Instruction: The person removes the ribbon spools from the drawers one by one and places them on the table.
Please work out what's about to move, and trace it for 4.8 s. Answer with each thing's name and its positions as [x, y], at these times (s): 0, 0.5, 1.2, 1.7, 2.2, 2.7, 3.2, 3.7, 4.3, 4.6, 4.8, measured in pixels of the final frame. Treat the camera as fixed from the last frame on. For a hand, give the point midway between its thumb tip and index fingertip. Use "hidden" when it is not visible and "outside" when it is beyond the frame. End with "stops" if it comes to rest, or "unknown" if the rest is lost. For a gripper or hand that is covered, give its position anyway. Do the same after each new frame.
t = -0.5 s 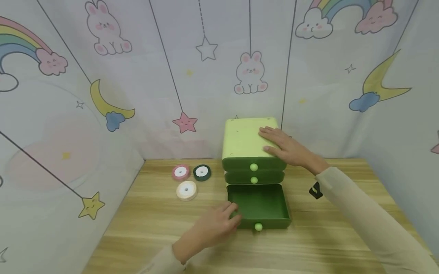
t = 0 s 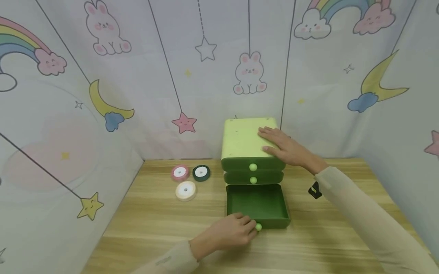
dark green drawer with a round light green knob: [257, 208] [258, 208] [258, 207] [257, 207] [255, 206] [254, 204] [254, 200] [253, 198] [254, 194] stops
left hand: [247, 228] [255, 229] [255, 224] [254, 224] [252, 219] [252, 213] [251, 209] [251, 204] [249, 199] [249, 197] [249, 195]

